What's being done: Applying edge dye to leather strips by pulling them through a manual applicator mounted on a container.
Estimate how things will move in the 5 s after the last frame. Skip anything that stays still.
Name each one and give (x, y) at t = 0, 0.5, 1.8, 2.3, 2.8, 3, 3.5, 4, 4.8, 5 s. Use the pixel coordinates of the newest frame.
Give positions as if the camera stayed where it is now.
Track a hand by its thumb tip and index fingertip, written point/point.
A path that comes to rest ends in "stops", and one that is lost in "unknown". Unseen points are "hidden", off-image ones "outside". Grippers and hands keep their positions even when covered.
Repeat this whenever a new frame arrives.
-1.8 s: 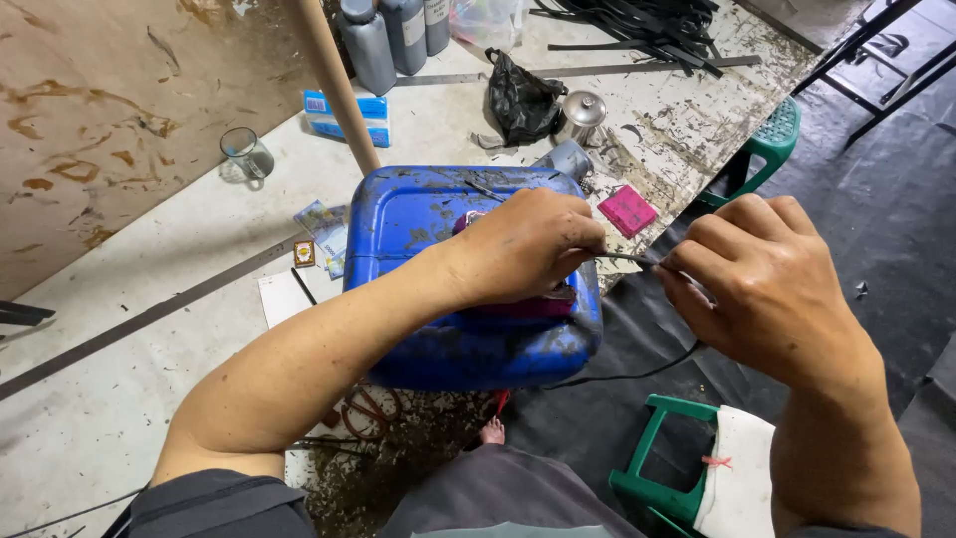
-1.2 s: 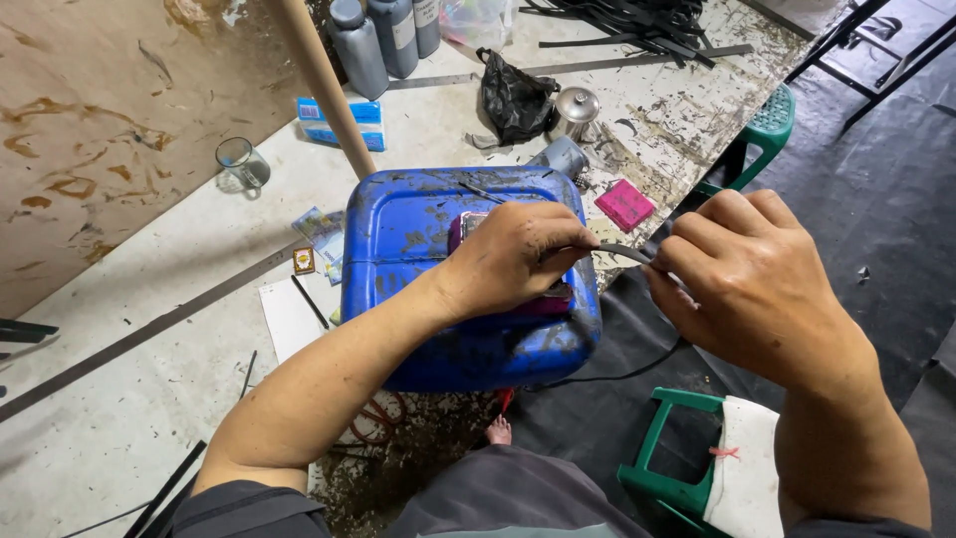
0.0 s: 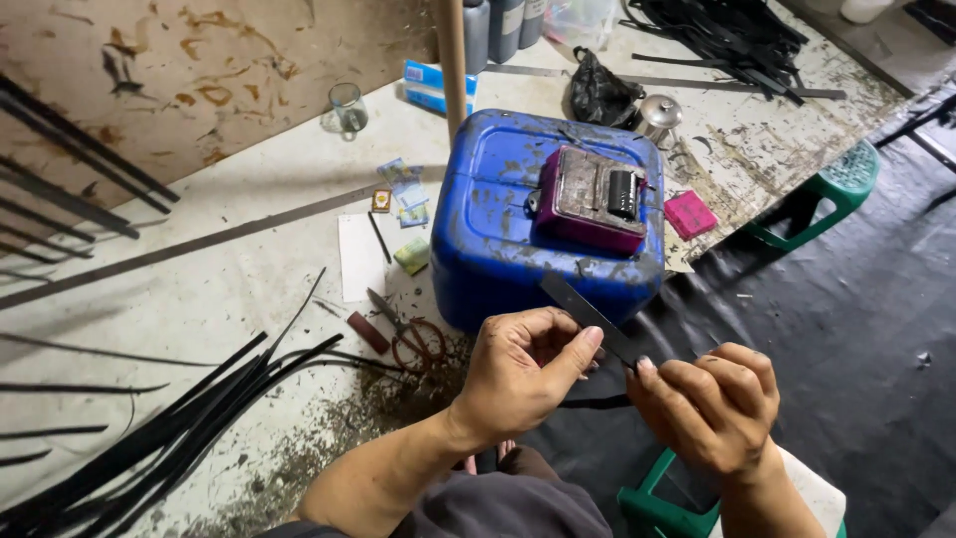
black leather strip: (612, 338) (570, 427) outside outside outside outside outside outside outside outside
left hand: (600, 333)/(591, 357) (559, 437)/(562, 460) outside outside outside outside outside outside outside outside
right hand: (631, 370)/(643, 373) (585, 450)/(608, 442) outside outside outside outside outside outside outside outside

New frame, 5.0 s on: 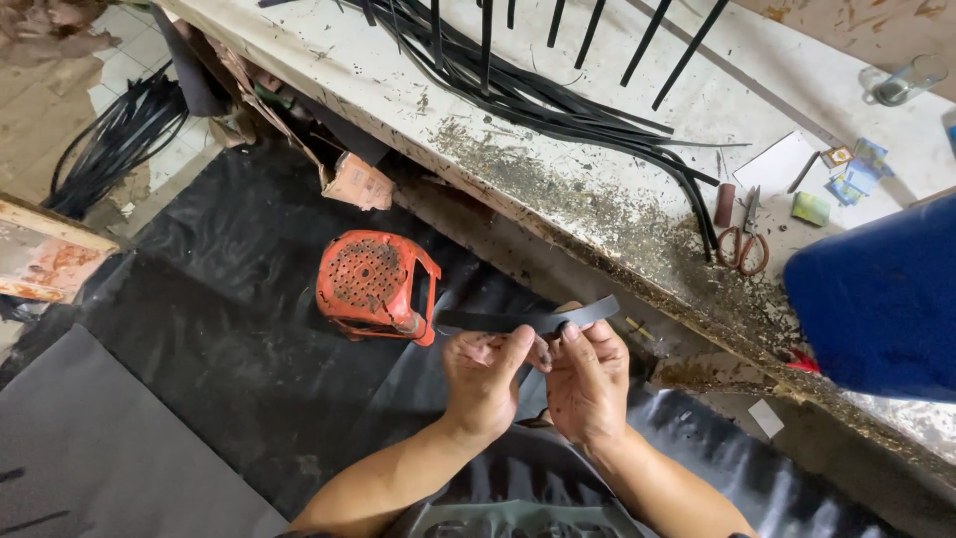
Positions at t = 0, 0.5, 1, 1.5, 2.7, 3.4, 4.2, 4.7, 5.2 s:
black leather strip: (526, 323) (535, 329) (539, 335) (539, 335) (616, 442) outside outside outside outside
left hand: (530, 330)/(541, 358) (522, 339)/(534, 362) (536, 343)/(551, 364) (520, 346)/(530, 373) (604, 457)/(621, 465) outside outside outside outside
right hand: (569, 329)/(571, 347) (604, 328)/(601, 339) (578, 341)/(575, 351) (610, 330)/(603, 340) (664, 451)/(662, 461) outside outside outside outside

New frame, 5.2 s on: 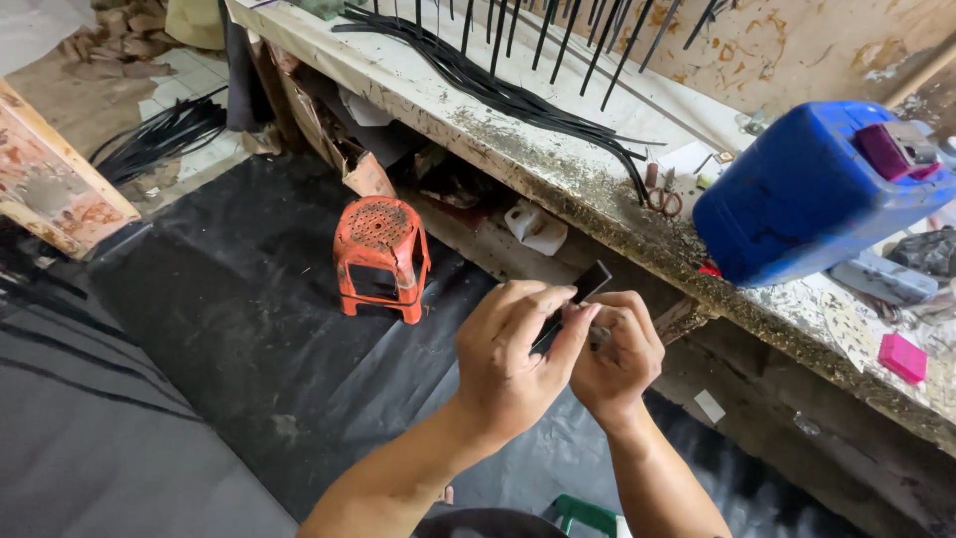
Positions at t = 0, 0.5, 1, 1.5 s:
black leather strip: (550, 326) (578, 390) outside outside
left hand: (587, 305)/(572, 291) (609, 360)/(597, 368) (526, 392)/(512, 391) (335, 427)/(336, 418)
right hand: (572, 302)/(586, 327) (598, 361)/(601, 397) (553, 408)/(563, 417) (409, 456)/(444, 452)

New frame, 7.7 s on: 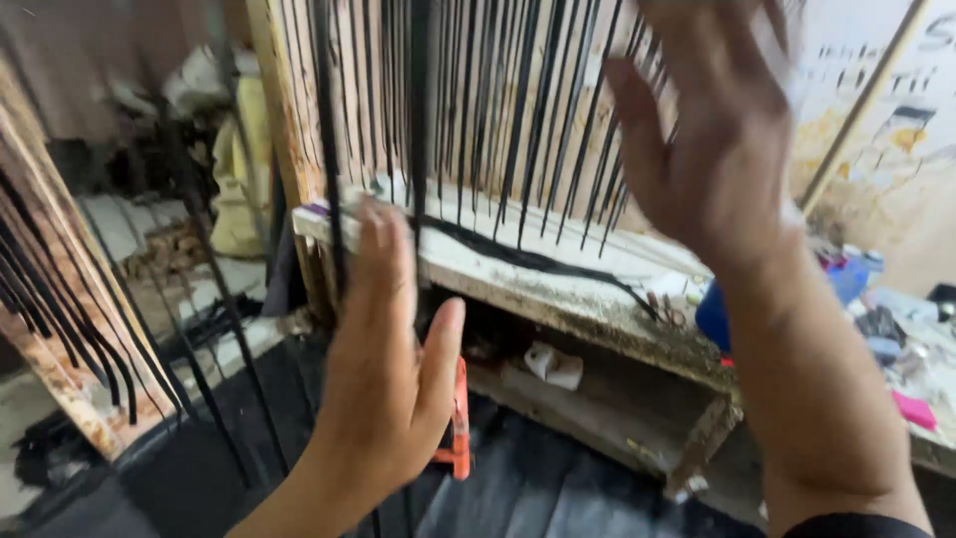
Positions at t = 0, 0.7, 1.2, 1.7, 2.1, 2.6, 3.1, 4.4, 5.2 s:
black leather strip: hidden hidden hidden hidden hidden (599, 262) (587, 287) (690, 203) (762, 203)
left hand: (454, 311)/(390, 217) (805, 451)/(804, 435) (742, 351)/(743, 356) (680, 300)/(676, 305) (663, 286)/(662, 289) (651, 287)/(651, 287) (636, 281)/(633, 284) (699, 200)/(700, 203) (773, 197)/(772, 195)
right hand: (620, 54)/outside (849, 441)/(827, 419) (764, 346)/(760, 340) (690, 293)/(689, 292) (670, 281)/(677, 282) (647, 296)/(648, 295) (633, 314)/(635, 314) (723, 208)/(722, 210) (783, 211)/(783, 208)

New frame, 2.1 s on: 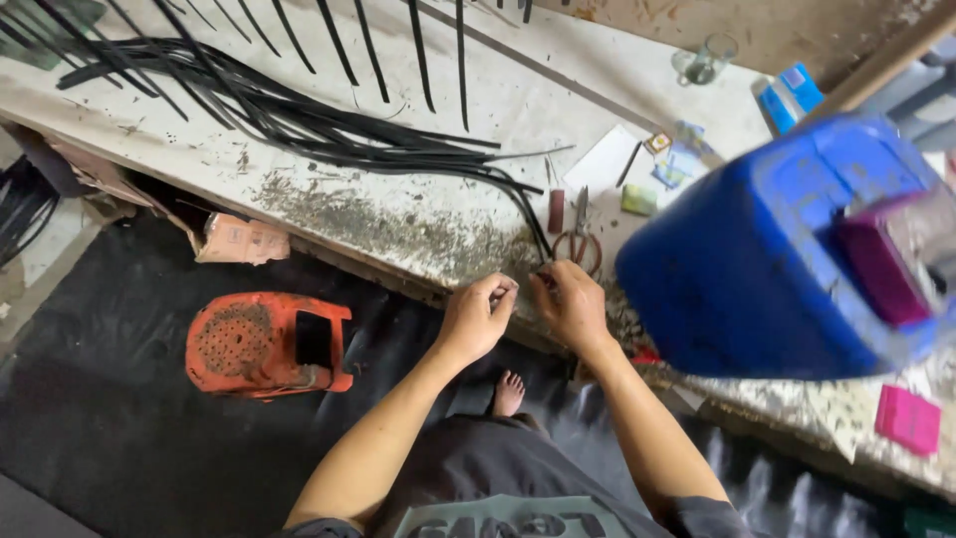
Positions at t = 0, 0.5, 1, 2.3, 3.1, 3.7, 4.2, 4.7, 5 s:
black leather strip: hidden (443, 160) (453, 175) (598, 74) (803, 114) outside hidden hidden hidden
left hand: (513, 294)/(514, 292) (522, 240)/(525, 235) (514, 197)/(510, 201) (620, 72)/(623, 79) (847, 112)/(851, 95) outside outside outside outside
right hand: (532, 277)/(546, 280) (530, 231)/(533, 228) (523, 230)/(530, 225) (685, 101)/(682, 107) (860, 153)/(867, 135) outside outside outside outside

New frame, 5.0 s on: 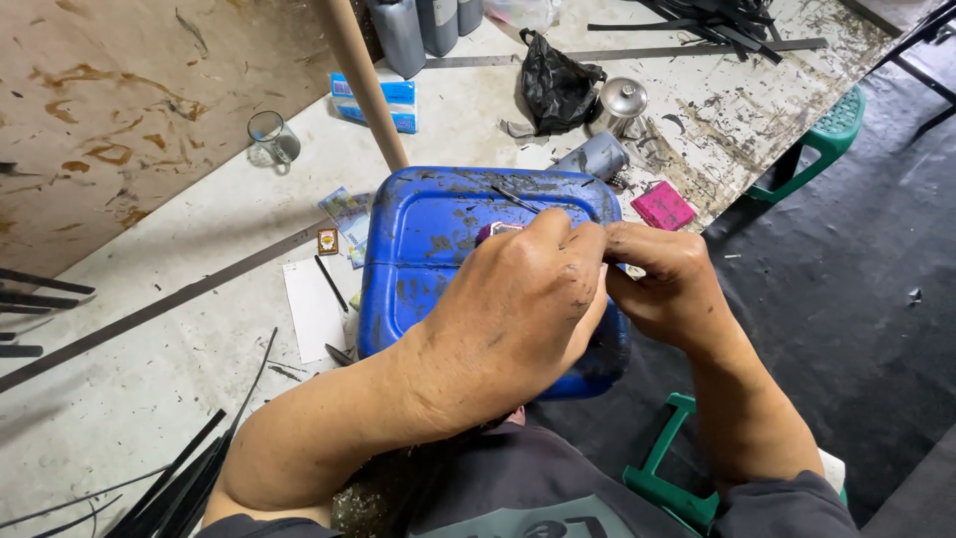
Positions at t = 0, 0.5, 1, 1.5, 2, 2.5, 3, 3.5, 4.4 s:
black leather strip: hidden (563, 264) (521, 270) (529, 271) (555, 272) (571, 272) stops
left hand: (593, 275)/(580, 274) (554, 289)/(541, 278) (503, 284)/(477, 288) (506, 280)/(499, 276) (532, 277)/(521, 271) (559, 275)/(544, 270) (551, 277)/(543, 275) stops
right hand: (618, 260)/(599, 272) (576, 268)/(576, 253) (566, 263)/(562, 262) (577, 265)/(571, 268) (590, 277)/(600, 273) (601, 279)/(606, 270) (612, 274)/(619, 274) (619, 274)/(626, 276) (606, 275)/(609, 281)

